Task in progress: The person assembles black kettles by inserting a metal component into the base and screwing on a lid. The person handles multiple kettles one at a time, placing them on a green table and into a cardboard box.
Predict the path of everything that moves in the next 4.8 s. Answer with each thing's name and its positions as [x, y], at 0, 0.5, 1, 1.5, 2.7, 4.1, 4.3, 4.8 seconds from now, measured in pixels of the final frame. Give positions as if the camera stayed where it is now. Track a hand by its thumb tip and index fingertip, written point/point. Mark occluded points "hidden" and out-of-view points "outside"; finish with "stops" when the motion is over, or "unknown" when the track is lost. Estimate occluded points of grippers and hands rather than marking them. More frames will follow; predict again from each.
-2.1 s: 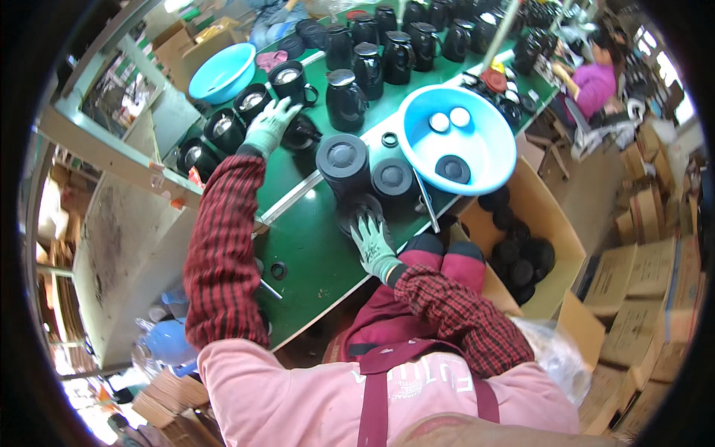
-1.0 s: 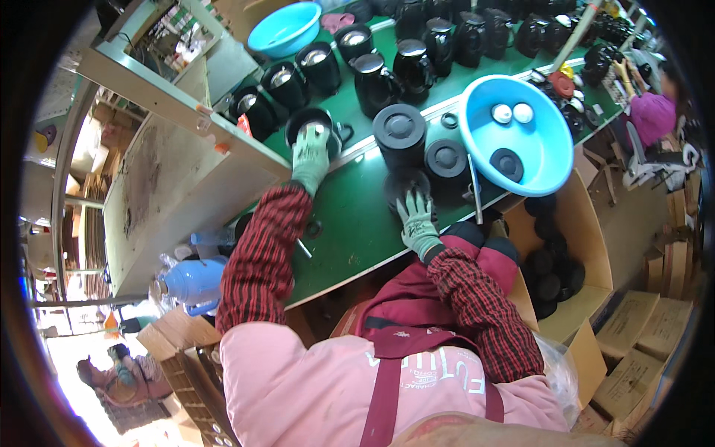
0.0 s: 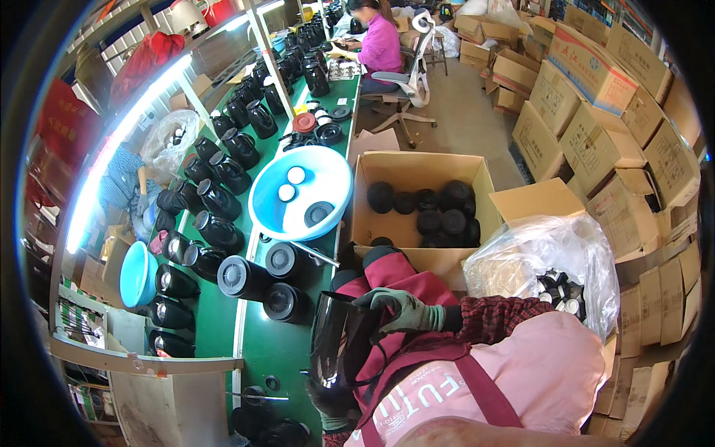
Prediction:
black kettle body: [338, 341] [348, 364] [359, 351] [344, 375] [300, 379] [326, 351] [344, 345] [345, 357]
round black base cap: [280, 302] [280, 302] [280, 302] [280, 302] [314, 332] [364, 299] [366, 285] [357, 289]
left hand: [312, 382]/[319, 363] [336, 378]/[337, 363] [351, 386]/[334, 362] [348, 389]/[333, 373] [318, 396]/[305, 378] [295, 368]/[310, 353] [334, 370]/[306, 348] [333, 381]/[309, 368]
right hand: [375, 337]/[370, 315] [379, 339]/[349, 320] [392, 327]/[360, 310] [275, 306]/[255, 295] [319, 361]/[278, 320] [353, 293]/[336, 302] [330, 283]/[317, 309] [338, 310]/[326, 319]

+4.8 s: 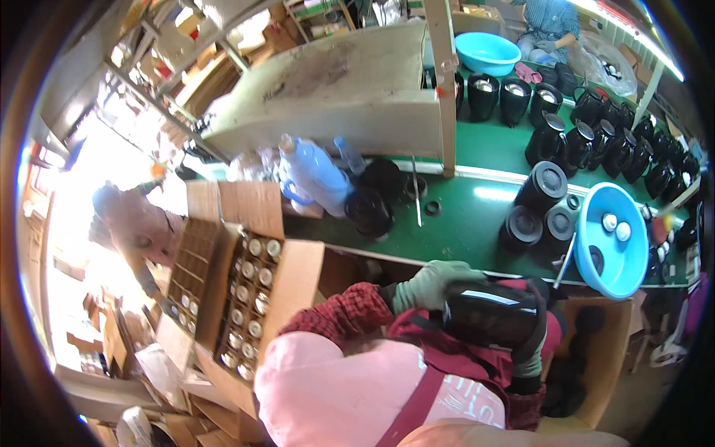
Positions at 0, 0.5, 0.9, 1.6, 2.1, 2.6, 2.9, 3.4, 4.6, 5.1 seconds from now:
black kettle body: [489, 314] [468, 305] [467, 310] [511, 307] [501, 300] [490, 314] [493, 324] [496, 330] [490, 333] [550, 351]
round black base cap: [537, 317] [525, 316] [519, 321] hidden hidden hidden hidden hidden [512, 351] [589, 335]
left hand: [463, 298]/[483, 278] [443, 296]/[460, 291] [446, 290]/[460, 282] [512, 307]/[524, 250] [500, 310]/[509, 287] [490, 322]/[488, 302] [492, 337]/[500, 314] [495, 340]/[501, 318] [471, 320]/[503, 301] [487, 339]/[518, 318]
right hand: [539, 311]/[522, 291] [514, 332]/[532, 293] [521, 315]/[511, 292] [507, 320]/[530, 310] [532, 323]/[516, 292] [521, 332]/[502, 309] [490, 338]/[504, 321] [510, 334]/[500, 317] [528, 343]/[521, 328] [586, 379]/[594, 354]

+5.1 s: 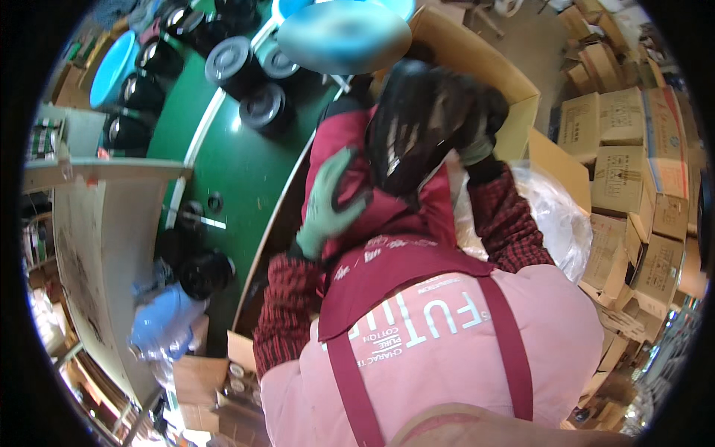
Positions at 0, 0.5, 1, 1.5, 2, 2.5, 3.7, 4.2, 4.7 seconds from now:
black kettle body: [413, 129] [457, 145] [439, 140] [389, 147] [383, 167] [378, 162] [375, 180] stops
round black base cap: [422, 74] [484, 95] [465, 111] [385, 130] [384, 147] [381, 138] [377, 152] hidden hidden
metal T-handle wrench: [340, 83] [340, 83] [340, 83] [340, 83] [337, 65] [376, 124] [380, 133] [382, 158] [372, 147]
left hand: [365, 199]/[353, 157] [366, 106]/[360, 87] [390, 69]/[386, 54] [405, 159]/[389, 125] [389, 177]/[373, 132] [372, 114]/[360, 100] [359, 90]/[339, 69] [405, 114]/[395, 101] [364, 153]/[354, 134]
right hand: [477, 96]/[449, 76] [509, 137]/[502, 101] [501, 114]/[470, 97] [385, 80]/[377, 69] [352, 72]/[353, 65] [384, 127]/[368, 111] [368, 89]/[365, 72] [337, 110]/[336, 107] [358, 115]/[359, 108]

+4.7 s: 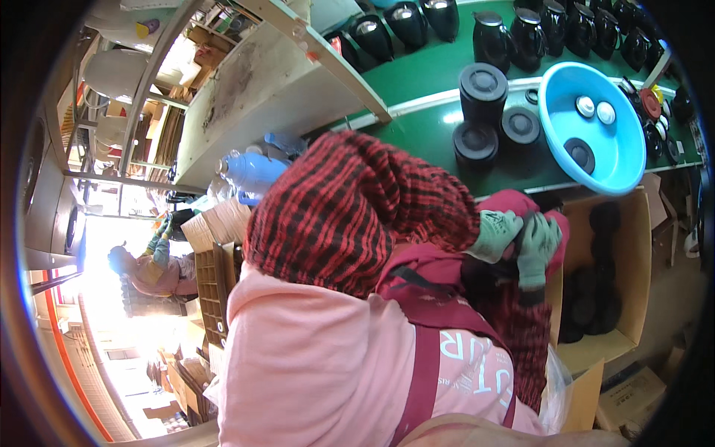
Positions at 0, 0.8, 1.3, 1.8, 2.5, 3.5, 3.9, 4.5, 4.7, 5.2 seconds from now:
black kettle body: [483, 277] [489, 272] [488, 281] [502, 276] [417, 191] [424, 181] [423, 186] [430, 188] [426, 177] [410, 180]
metal T-handle wrench: [509, 253] [514, 259] [520, 268] [519, 165] [526, 167] stops
black lid with white stopper: [584, 106] [584, 106] [584, 106] [584, 106] [584, 106] [584, 106] [584, 106] [586, 120] [585, 119] [426, 177]
left hand: [501, 249]/[511, 229] [501, 254]/[511, 250] [523, 264]/[535, 266] [477, 301]/[512, 266] [418, 190]/[432, 179] [418, 199]/[416, 164] [416, 205]/[415, 178] [436, 208]/[426, 179] [438, 202]/[423, 165] [417, 202]/[408, 156]
right hand: [526, 223]/[532, 219] [519, 273]/[528, 277] [500, 286]/[498, 302] [528, 183]/[540, 184] [451, 216]/[453, 188] [439, 207]/[449, 185] [574, 127]/[589, 120] [581, 123]/[586, 112] [574, 118]/[577, 111] [441, 192]/[449, 163]

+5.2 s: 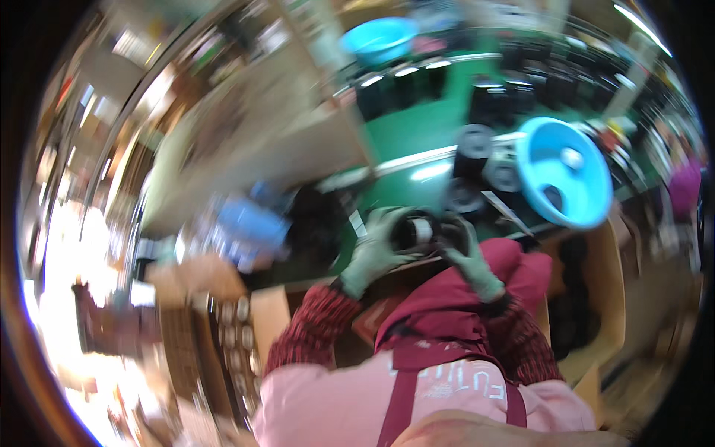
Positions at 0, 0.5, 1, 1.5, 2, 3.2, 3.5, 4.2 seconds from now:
black kettle body: [413, 235] [417, 226] [421, 234] [435, 228] [427, 229] [426, 233] stops
black lid with white stopper: [427, 231] [416, 216] [418, 225] hidden hidden hidden hidden hidden
left hand: [422, 255]/[414, 212] [416, 234]/[422, 200] [406, 240]/[425, 206] [440, 240]/[430, 201] [445, 238]/[425, 202] [439, 236]/[416, 201] [435, 243]/[422, 204] [433, 245]/[425, 200]
right hand: [444, 245]/[447, 217] [412, 238]/[429, 213] [429, 248]/[437, 219] [500, 152]/[506, 174] [543, 143]/[540, 162] [510, 161]/[489, 150] [498, 176]/[481, 163] [480, 188]/[460, 178]

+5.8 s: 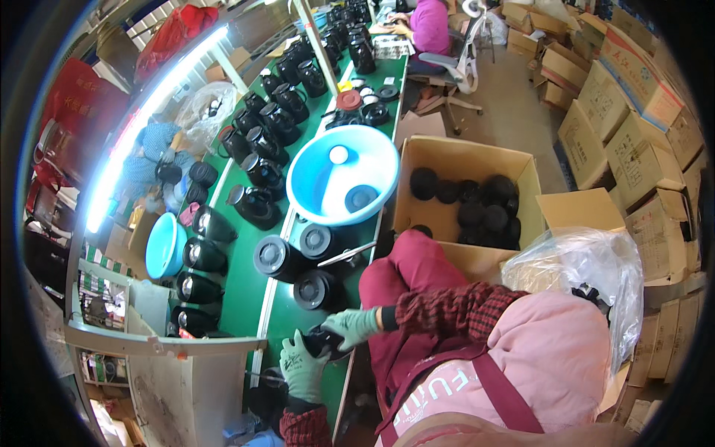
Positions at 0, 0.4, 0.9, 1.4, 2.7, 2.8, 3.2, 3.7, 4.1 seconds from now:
left hand: [330, 353]/[298, 333] [324, 359]/[300, 332] [315, 356]/[300, 325] [318, 364]/[312, 331] [325, 353]/[296, 327] [324, 359]/[300, 324] [308, 365]/[290, 319] [276, 342]/[262, 325] [318, 366]/[305, 331]
right hand: [341, 347]/[321, 329] [332, 343]/[313, 319] [328, 341]/[310, 319] [332, 324]/[323, 317] [336, 338]/[328, 318] stops

